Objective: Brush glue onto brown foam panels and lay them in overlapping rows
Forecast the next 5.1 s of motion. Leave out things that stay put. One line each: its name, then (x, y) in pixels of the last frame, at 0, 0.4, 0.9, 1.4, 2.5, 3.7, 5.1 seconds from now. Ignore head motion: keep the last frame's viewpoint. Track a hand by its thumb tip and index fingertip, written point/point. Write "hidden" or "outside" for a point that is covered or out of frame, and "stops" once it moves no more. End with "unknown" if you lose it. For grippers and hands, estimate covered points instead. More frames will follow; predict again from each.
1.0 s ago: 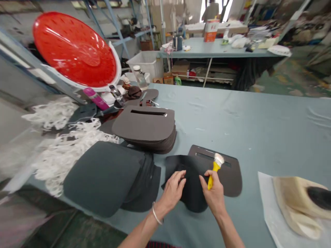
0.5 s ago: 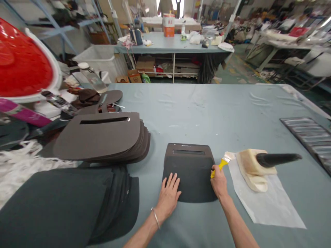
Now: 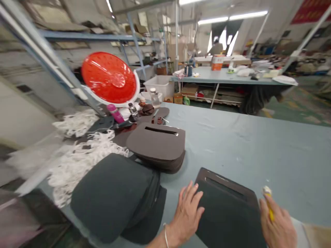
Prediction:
yellow-handled glue brush: (269, 203) (160, 136) (134, 116) (183, 132) (143, 132) (181, 144) outside
dark green fabric piece: (228, 218) (155, 193) (155, 193) (155, 193) (155, 193) (155, 193) hidden
brown slotted foam panel: (157, 142) (157, 142) (157, 142) (157, 142) (157, 142) (153, 140) (220, 218)
left hand: (198, 208)/(201, 193) (146, 155)/(146, 145) (139, 156)/(140, 145) (139, 155)/(142, 146) (136, 147)/(139, 140) (149, 140)/(152, 140) (195, 201)/(194, 199)
right hand: (258, 204)/(261, 196) (154, 138)/(160, 135) (131, 115)/(135, 118) (183, 132)/(182, 139) (139, 132)/(145, 132) (178, 139)/(182, 138) outside

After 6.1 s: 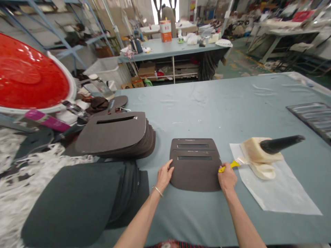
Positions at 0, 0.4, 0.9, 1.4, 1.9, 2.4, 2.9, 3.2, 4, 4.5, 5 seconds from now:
yellow-handled glue brush: (232, 165) (232, 165) (233, 165) (231, 164) (236, 167) (146, 185) (218, 173) (232, 175) (231, 156) (226, 155) (217, 125)
brown slotted foam panel: (193, 145) (193, 145) (193, 145) (193, 145) (193, 145) (193, 145) (193, 145) (193, 145) (193, 145) (193, 143) (187, 123)
brown slotted foam panel: (195, 170) (195, 170) (194, 170) (195, 171) (194, 155) (194, 155) (194, 155) (194, 155) (194, 155) (195, 153) (189, 130)
dark green fabric piece: (72, 203) (72, 203) (72, 203) (72, 203) (80, 202) (88, 200) (189, 183) (196, 186) (198, 185) (197, 183) (192, 150)
left hand: (172, 168)/(172, 160) (172, 168)/(172, 160) (172, 167)/(173, 160) (172, 168)/(172, 160) (126, 190)/(116, 181) (129, 198)/(129, 189) (173, 197)/(175, 183) (179, 199)/(183, 186) (172, 167)/(168, 160) (175, 161)/(172, 157) (173, 139)/(171, 136)
right hand: (222, 167)/(223, 166) (222, 167)/(223, 166) (224, 168)/(224, 166) (221, 167)/(223, 166) (222, 171)/(225, 167) (136, 200)/(141, 193) (210, 181)/(210, 178) (221, 183)/(221, 178) (217, 163)/(221, 159) (215, 160)/(218, 157) (206, 134)/(209, 130)

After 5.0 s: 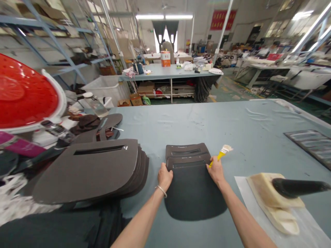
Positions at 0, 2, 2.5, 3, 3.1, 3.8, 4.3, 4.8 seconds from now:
yellow-handled glue brush: (220, 156) outside outside (68, 210) outside (108, 141) (41, 230) (102, 224)
dark green fabric piece: (194, 192) outside stops
right hand: (209, 165)/(211, 162) outside unknown

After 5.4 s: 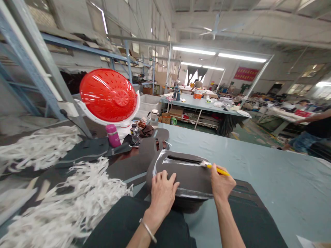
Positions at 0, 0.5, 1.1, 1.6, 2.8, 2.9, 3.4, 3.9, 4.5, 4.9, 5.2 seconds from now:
yellow-handled glue brush: (214, 169) (218, 167) (232, 177) (267, 199) (303, 233) (303, 235) (299, 232) (299, 232) (298, 228) outside outside
brown slotted foam panel: (184, 175) (184, 175) (180, 172) (228, 195) (252, 234) (254, 235) (253, 233) (253, 233) (255, 232) (241, 210) (241, 210)
dark green fabric piece: (134, 226) (134, 226) (134, 226) (134, 226) (134, 226) (134, 226) (134, 226) (134, 226) (134, 226) (134, 226) outside
left hand: (177, 181)/(177, 174) (176, 178)/(176, 174) (215, 169)/(209, 170) (271, 201)/(258, 191) (232, 222)/(228, 220) (231, 221)/(227, 220) (229, 220)/(226, 220) (230, 221)/(228, 220) (232, 219)/(231, 218) outside/(202, 246) outside
right hand: (213, 163)/(212, 165) (217, 164)/(216, 165) (228, 174)/(221, 173) (270, 199)/(261, 196) (287, 232)/(289, 231) (286, 232)/(289, 231) (285, 231)/(287, 231) (286, 232)/(288, 231) (286, 231)/(287, 229) outside/(299, 243) outside

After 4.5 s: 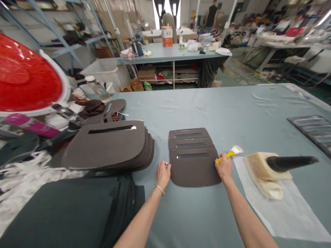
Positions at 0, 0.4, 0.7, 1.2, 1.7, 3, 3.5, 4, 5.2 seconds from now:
yellow-handled glue brush: (229, 154) (234, 166) (166, 191) (161, 190) (230, 173) (160, 142) (47, 129) (134, 122) (50, 141)
brown slotted foam panel: (195, 167) (190, 154) stops
dark green fabric piece: (59, 215) (59, 215) (67, 233) (115, 224) (194, 183) (173, 183) stops
left hand: (170, 165)/(170, 165) (109, 212)/(100, 204) (119, 222)/(116, 230) (94, 220)/(72, 215) (173, 177)/(171, 174) (95, 172)/(90, 162) (74, 174)/(72, 162) (73, 173)/(73, 161) (55, 166)/(64, 157)
right hand: (219, 159)/(221, 157) (221, 169)/(224, 165) (158, 204)/(161, 196) (151, 205)/(154, 201) (220, 179)/(220, 178) (150, 144)/(159, 137) (33, 132)/(50, 131) (132, 121)/(136, 127) (51, 139)/(63, 138)

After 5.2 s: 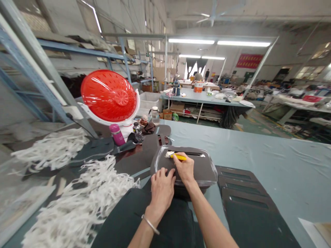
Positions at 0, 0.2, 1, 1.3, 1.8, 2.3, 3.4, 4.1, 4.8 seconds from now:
yellow-handled glue brush: (176, 156) (212, 159) (232, 169) (234, 170) (295, 206) outside outside outside outside
brown slotted foam panel: (185, 166) (185, 166) (185, 167) (185, 167) (245, 206) (266, 243) (265, 243) (263, 243) (261, 242)
left hand: (174, 177)/(175, 170) (174, 177)/(176, 170) (200, 169)/(200, 168) (215, 163)/(211, 163) (276, 207)/(269, 196) (256, 234)/(248, 231) (243, 229)/(238, 218) stops
right hand: (182, 156)/(181, 156) (205, 154)/(205, 156) (227, 167)/(224, 163) (231, 169)/(224, 167) (291, 201)/(284, 200) outside outside stops

